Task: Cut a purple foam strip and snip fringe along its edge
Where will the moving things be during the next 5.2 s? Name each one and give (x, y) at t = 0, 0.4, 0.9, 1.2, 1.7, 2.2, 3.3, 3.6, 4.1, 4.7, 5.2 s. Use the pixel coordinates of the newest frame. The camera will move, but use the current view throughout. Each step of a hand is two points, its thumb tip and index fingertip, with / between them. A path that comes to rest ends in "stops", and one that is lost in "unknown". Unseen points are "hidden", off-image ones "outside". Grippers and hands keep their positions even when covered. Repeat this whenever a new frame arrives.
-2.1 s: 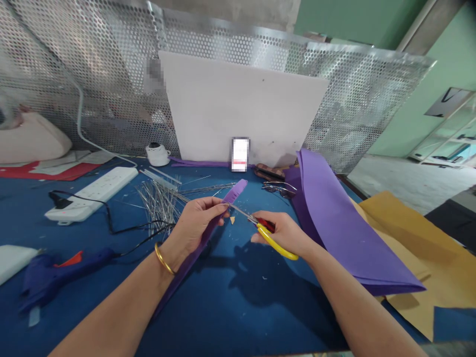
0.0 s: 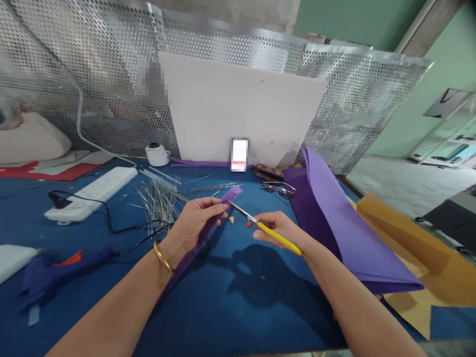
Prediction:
purple foam strip: (203, 237) (203, 235) (204, 233) (206, 233) (216, 229) (223, 216) (220, 223) stops
right hand: (249, 237)/(248, 232) (248, 238)/(249, 233) (245, 237)/(248, 232) (242, 236)/(249, 230) (251, 246)/(247, 226) (256, 252)/(248, 223) (251, 247)/(249, 230) (253, 245)/(249, 228) (252, 241)/(248, 227) stops

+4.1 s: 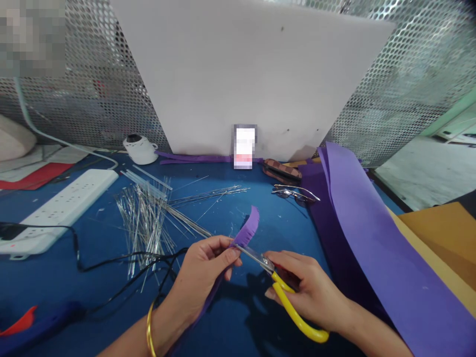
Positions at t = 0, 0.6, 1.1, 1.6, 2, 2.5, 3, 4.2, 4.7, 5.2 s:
right hand: (266, 292)/(259, 268) (264, 294)/(259, 271) (265, 292)/(260, 274) (267, 302)/(267, 291) (266, 299)/(272, 289) (269, 299)/(259, 269) (266, 299)/(262, 278) (262, 294)/(269, 287) (266, 296)/(276, 295) (264, 293)/(270, 288)

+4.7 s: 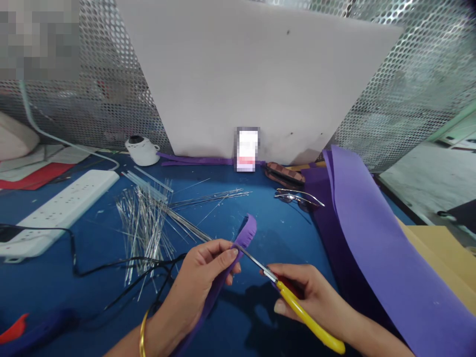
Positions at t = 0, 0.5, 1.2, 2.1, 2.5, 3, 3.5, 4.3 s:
right hand: (269, 309)/(280, 308) (267, 305)/(274, 300) (269, 308)/(261, 273) (268, 302)/(262, 275) (268, 302)/(262, 279) (268, 306)/(274, 301) (270, 310)/(267, 298) (269, 309)/(260, 275)

